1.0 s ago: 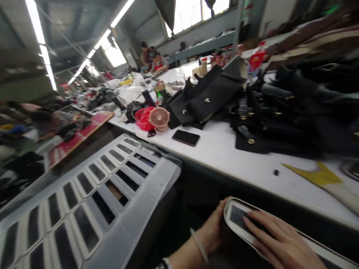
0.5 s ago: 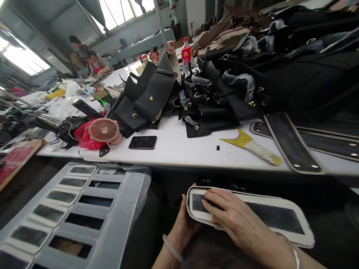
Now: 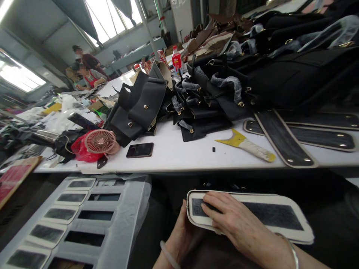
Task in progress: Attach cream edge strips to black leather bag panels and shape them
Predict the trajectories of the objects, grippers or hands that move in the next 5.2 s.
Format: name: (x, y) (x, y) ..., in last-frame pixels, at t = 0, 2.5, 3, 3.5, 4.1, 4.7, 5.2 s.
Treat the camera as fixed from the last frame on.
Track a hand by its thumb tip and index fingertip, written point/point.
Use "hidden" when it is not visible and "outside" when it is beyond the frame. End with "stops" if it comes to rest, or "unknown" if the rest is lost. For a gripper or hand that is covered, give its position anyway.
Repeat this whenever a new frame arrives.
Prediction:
black leather bag with cream-edged base panel: (250, 215) hidden hidden (241, 213) (235, 210) (238, 207) (239, 208)

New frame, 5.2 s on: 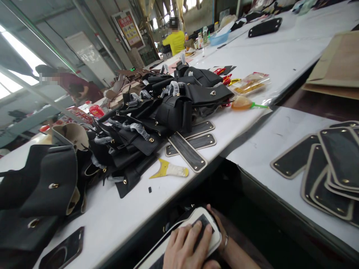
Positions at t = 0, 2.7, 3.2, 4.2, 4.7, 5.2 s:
black leather bag with cream-edged base panel: (177, 249) (175, 258) (177, 257) (173, 264) (173, 256) (171, 254)
left hand: (218, 264)/(211, 229) (215, 249)/(207, 219) (217, 252)/(206, 218) (226, 263)/(205, 220) (224, 253)/(206, 218) (220, 247)/(205, 216)

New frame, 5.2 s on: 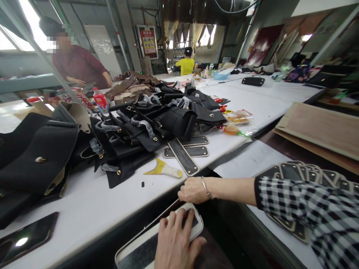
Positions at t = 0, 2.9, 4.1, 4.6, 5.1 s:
black leather bag with cream-edged base panel: (159, 242) (161, 246) (158, 251) (156, 249) (157, 244)
left hand: (203, 237)/(194, 211) (192, 224)/(197, 221) (192, 239)/(194, 226) stops
right hand: (185, 200)/(184, 199) (191, 211)/(185, 220) (196, 220)/(195, 216) (196, 223)/(193, 214) (194, 207)/(197, 214)

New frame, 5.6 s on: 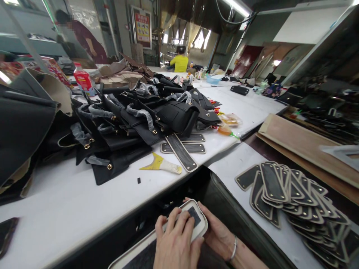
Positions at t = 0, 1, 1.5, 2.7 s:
black leather bag with cream-edged base panel: (160, 245) (157, 251) (157, 254) (160, 251)
left hand: (198, 234)/(196, 220) (123, 238)/(129, 227) (123, 252)/(132, 245) (123, 247)/(134, 250)
right hand: (200, 203)/(187, 200) (195, 206)/(188, 194) (188, 205)/(188, 201) (191, 201)/(189, 200)

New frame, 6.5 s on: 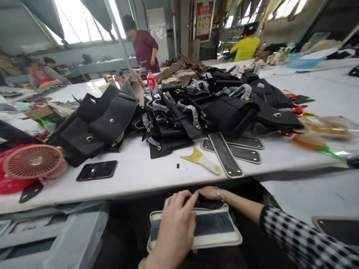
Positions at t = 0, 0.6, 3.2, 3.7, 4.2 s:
black leather bag with cream-edged base panel: (195, 226) (193, 228) (194, 229) (186, 233) (192, 232)
left hand: (190, 213)/(197, 196) (163, 217)/(168, 213) (173, 201)/(176, 204) unknown
right hand: (191, 190)/(194, 196) (181, 198)/(186, 211) (149, 217)/(148, 221) (159, 216)/(154, 211) (201, 212)/(190, 207)

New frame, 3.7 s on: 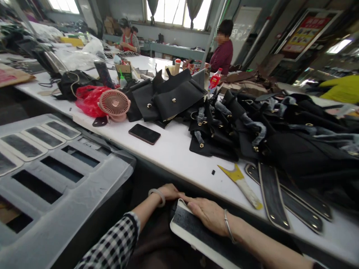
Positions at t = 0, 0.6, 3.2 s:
right hand: (189, 204)/(179, 196) (231, 230)/(215, 217) outside/(240, 264)

